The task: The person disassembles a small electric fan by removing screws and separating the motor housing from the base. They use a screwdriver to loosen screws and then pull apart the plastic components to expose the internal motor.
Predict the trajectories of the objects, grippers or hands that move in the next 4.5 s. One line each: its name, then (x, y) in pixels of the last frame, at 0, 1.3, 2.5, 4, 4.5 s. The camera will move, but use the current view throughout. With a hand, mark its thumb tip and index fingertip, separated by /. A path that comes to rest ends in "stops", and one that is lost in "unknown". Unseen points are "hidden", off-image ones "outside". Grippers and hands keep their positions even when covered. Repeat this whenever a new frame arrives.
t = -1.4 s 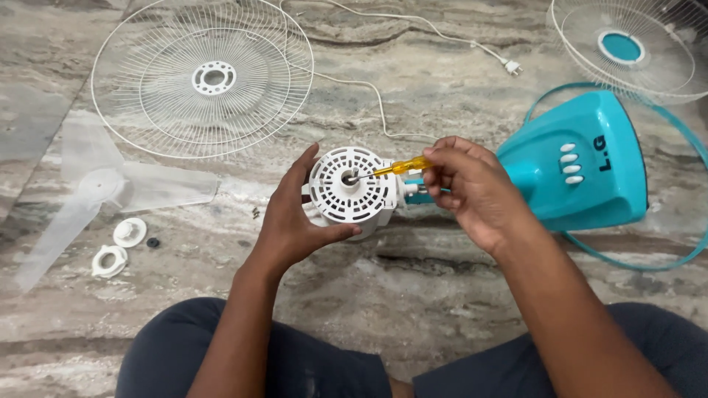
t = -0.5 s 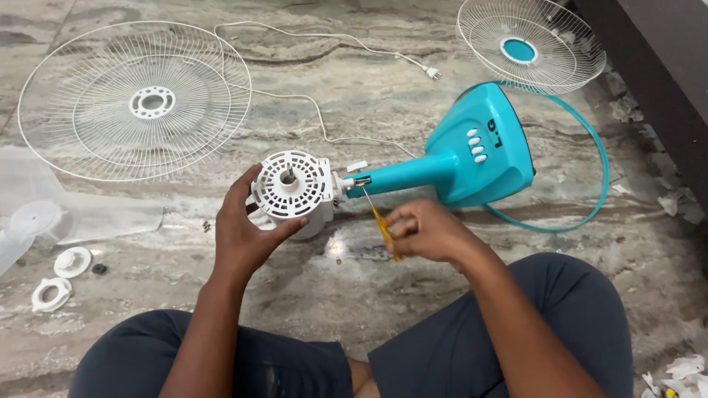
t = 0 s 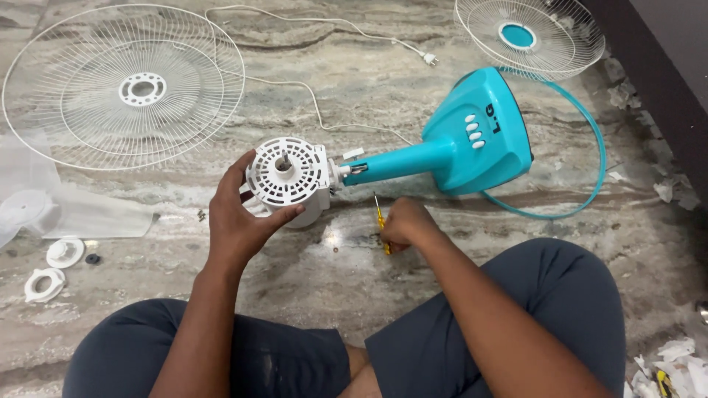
yellow-handled screwdriver: (382, 223) (379, 226) (382, 229) (199, 251) (201, 249)
left hand: (303, 209)/(254, 153) (307, 217)/(257, 151) (244, 235)/(230, 190) (191, 224)/(178, 224) (186, 222)/(176, 220)
right hand: (387, 238)/(396, 241) (350, 179)/(367, 183) (378, 231)/(390, 218) (207, 268)/(213, 256) (214, 267)/(218, 263)

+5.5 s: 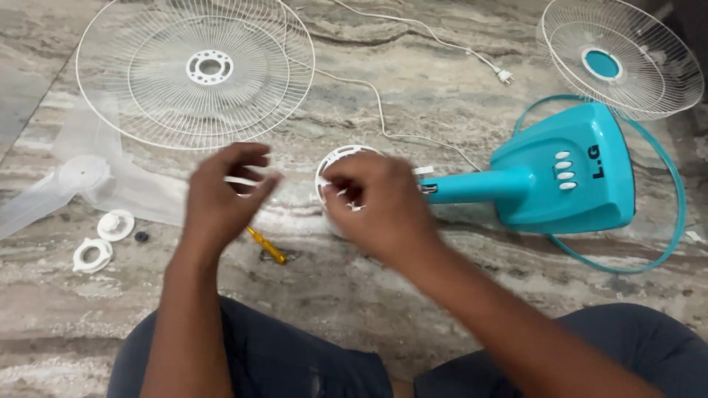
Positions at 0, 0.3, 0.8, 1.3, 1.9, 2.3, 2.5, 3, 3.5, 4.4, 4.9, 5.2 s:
white slotted motor cover: (345, 171) (345, 171) (356, 182) (360, 190) (362, 188) (360, 188) (360, 185) stops
left hand: (281, 178)/(268, 147) (361, 248)/(325, 127) (373, 230)/(325, 133) (386, 237)/(324, 152) (385, 223)/(328, 153) (386, 224)/(328, 156) (385, 222)/(327, 154) (387, 225)/(325, 153) (379, 220)/(318, 143) stops
right hand: (328, 190)/(327, 178) (409, 180)/(410, 167) (384, 184)/(394, 167) (389, 185)/(392, 178) (376, 199)/(382, 190) (377, 199)/(387, 190) (377, 199)/(383, 189) (395, 216)/(386, 190) (389, 203)/(386, 182) (390, 198)/(396, 152) (382, 212)/(392, 153) (387, 221)/(393, 151)

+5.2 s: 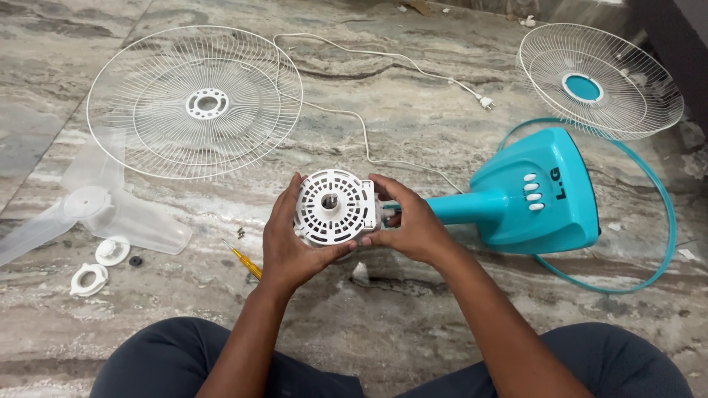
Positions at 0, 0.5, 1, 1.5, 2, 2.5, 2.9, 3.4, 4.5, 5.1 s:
left hand: (353, 247)/(293, 173) (354, 248)/(293, 173) (355, 255)/(291, 167) (357, 258)/(291, 172) (279, 201)/(292, 211) (293, 202)/(296, 227) (292, 202)/(306, 232) (290, 202)/(305, 232) (288, 220)/(302, 230) (342, 248)/(311, 185)
right hand: (361, 243)/(368, 176) (358, 241)/(366, 176) (358, 243)/(363, 177) (359, 242)/(364, 175) (353, 241)/(367, 174) (353, 237)/(370, 173) (353, 239)/(356, 179) (351, 237)/(362, 172) (346, 241)/(353, 168) (326, 263)/(319, 166)

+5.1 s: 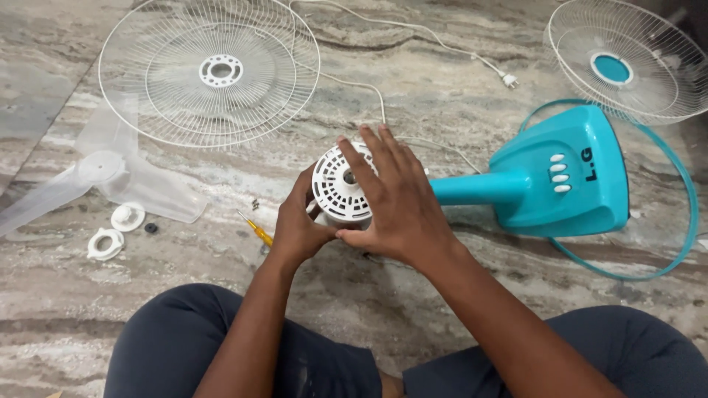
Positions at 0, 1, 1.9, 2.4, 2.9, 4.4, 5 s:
white slotted motor cover: (347, 184) (330, 194) (332, 191) (335, 188) (335, 188) (316, 207) (259, 191)
left hand: (355, 225)/(325, 160) (357, 227)/(331, 177) (358, 222)/(334, 174) (351, 219)/(331, 174) (350, 223)/(329, 182) (262, 177)/(292, 173) (219, 199)/(224, 174)
right hand: (341, 238)/(339, 138) (342, 230)/(315, 177) (336, 230)/(317, 177) (333, 222)/(313, 171) (335, 225)/(306, 173) (317, 249)/(285, 152) (305, 211)/(319, 180)

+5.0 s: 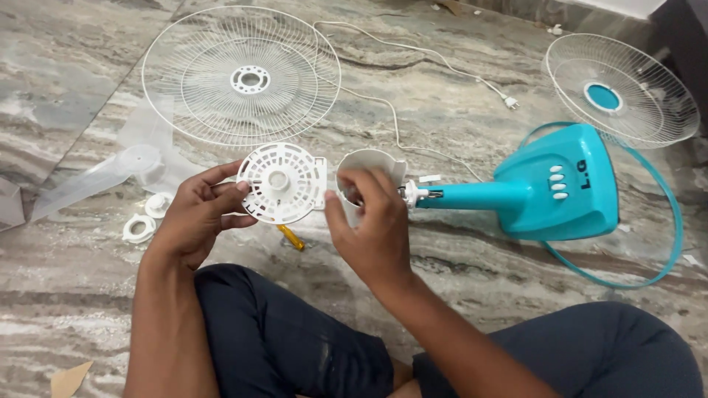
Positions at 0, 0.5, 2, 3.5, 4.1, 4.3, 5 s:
white slotted motor cover: (281, 184) (278, 207) (298, 156) (298, 149) stops
left hand: (247, 188)/(250, 168) (249, 208)/(246, 195) (265, 151)/(259, 131) (346, 206)/(325, 175) (365, 219)/(340, 137) (366, 221)/(340, 135) (368, 226)/(347, 137)
right hand: (326, 196)/(338, 171) (311, 226)/(317, 209) (273, 194)/(296, 163) (418, 224)/(412, 215) (423, 193)/(422, 186) (413, 196)/(410, 184) (407, 217)/(400, 186)

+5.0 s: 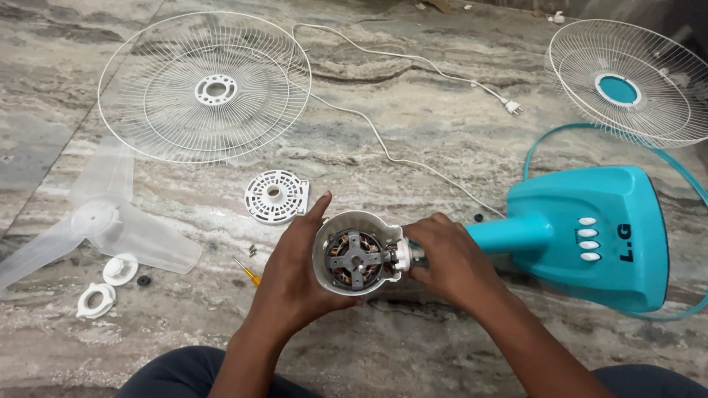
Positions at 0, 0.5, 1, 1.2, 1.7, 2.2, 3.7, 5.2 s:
left hand: (364, 300)/(327, 192) (363, 300)/(321, 192) (359, 298)/(316, 190) (359, 297)/(314, 190) (361, 300)/(317, 192) (358, 301)/(322, 211) (353, 322)/(316, 220) (343, 290)/(314, 223)
right hand: (411, 271)/(400, 234) (416, 264)/(401, 234) (416, 257)/(395, 222) (417, 260)/(397, 229) (424, 257)/(399, 233) (415, 261)/(397, 224) (435, 265)/(412, 240) (429, 264)/(410, 238)

